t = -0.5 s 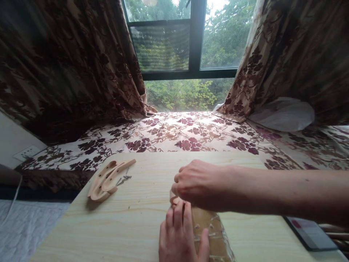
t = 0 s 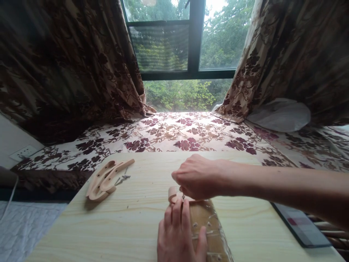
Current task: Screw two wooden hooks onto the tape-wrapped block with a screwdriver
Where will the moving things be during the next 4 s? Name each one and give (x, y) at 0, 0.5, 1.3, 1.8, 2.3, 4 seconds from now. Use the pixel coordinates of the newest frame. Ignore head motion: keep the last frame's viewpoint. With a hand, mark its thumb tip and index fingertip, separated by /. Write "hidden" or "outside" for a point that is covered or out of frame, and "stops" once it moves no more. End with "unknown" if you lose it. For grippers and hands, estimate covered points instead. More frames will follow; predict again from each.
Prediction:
black-handled screwdriver: (183, 194) (201, 191) (228, 187) hidden hidden (190, 180)
curved wooden hook: (182, 198) (187, 197) (189, 200) (190, 222) (194, 205) (190, 198)
tape-wrapped block: (202, 231) (201, 224) (197, 230) (188, 238) (196, 230) (204, 232)
left hand: (193, 223)/(187, 201) (191, 223)/(185, 200) (181, 211)/(170, 190) (171, 231)/(150, 202) (182, 215)/(164, 188) (196, 225)/(189, 199)

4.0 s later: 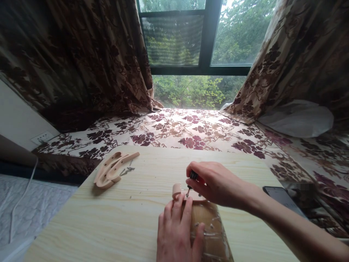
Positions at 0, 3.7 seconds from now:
black-handled screwdriver: (193, 179) (184, 191)
right hand: (190, 181)/(191, 181) (181, 181)/(186, 183)

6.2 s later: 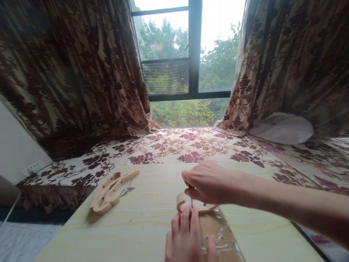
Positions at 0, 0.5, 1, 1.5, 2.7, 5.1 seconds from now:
black-handled screwdriver: (191, 189) (193, 199) (192, 203) (191, 197) (191, 200) (190, 202)
curved wooden hook: hidden (197, 209) (189, 209) (195, 208) hidden hidden
tape-wrapped block: hidden (221, 257) (216, 250) (214, 247) hidden hidden
right hand: (190, 191)/(193, 189) (190, 189)/(194, 190) (184, 193)/(186, 192) (195, 192)/(195, 197) (193, 188)/(196, 195) (194, 197)/(196, 202)

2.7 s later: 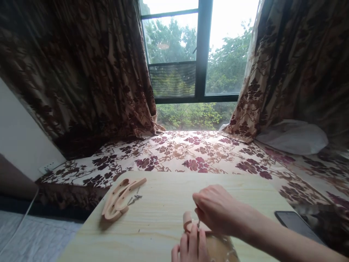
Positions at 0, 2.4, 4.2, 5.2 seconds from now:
curved wooden hook: hidden hidden (205, 225) (188, 226)
right hand: (202, 207)/(204, 214) (203, 216)/(204, 221) (202, 211)/(209, 214) (199, 219)/(205, 226)

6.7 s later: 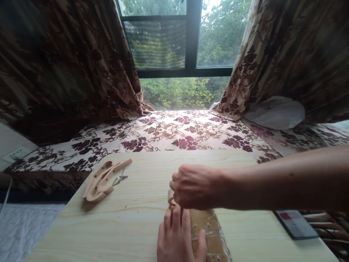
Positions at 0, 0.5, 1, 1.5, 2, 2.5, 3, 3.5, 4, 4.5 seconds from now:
curved wooden hook: (172, 198) (173, 201) (187, 198) (172, 200) (174, 199) (187, 199) (190, 197) (190, 197) (180, 199) (178, 200)
right hand: (183, 196)/(189, 199) (186, 194)/(185, 196) (186, 189)/(192, 192) (184, 194)/(187, 200) (183, 193)/(185, 194) (183, 187)/(185, 190) (187, 181)/(189, 186) (186, 183)/(189, 188) (185, 189)/(186, 193) (185, 191)/(182, 191)

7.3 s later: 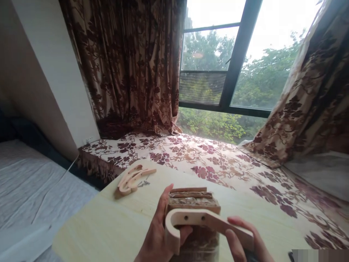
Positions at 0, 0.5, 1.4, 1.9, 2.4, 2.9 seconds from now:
black-handled screwdriver: hidden hidden (240, 223) (199, 207) (194, 208) (192, 204)
tape-wrapped block: (196, 231) (196, 230) outside outside outside outside
left hand: (187, 226)/(169, 188) (187, 223)/(175, 192) (185, 223)/(182, 213) (193, 257)/(193, 230) (195, 257)/(194, 225) (196, 258)/(194, 227)

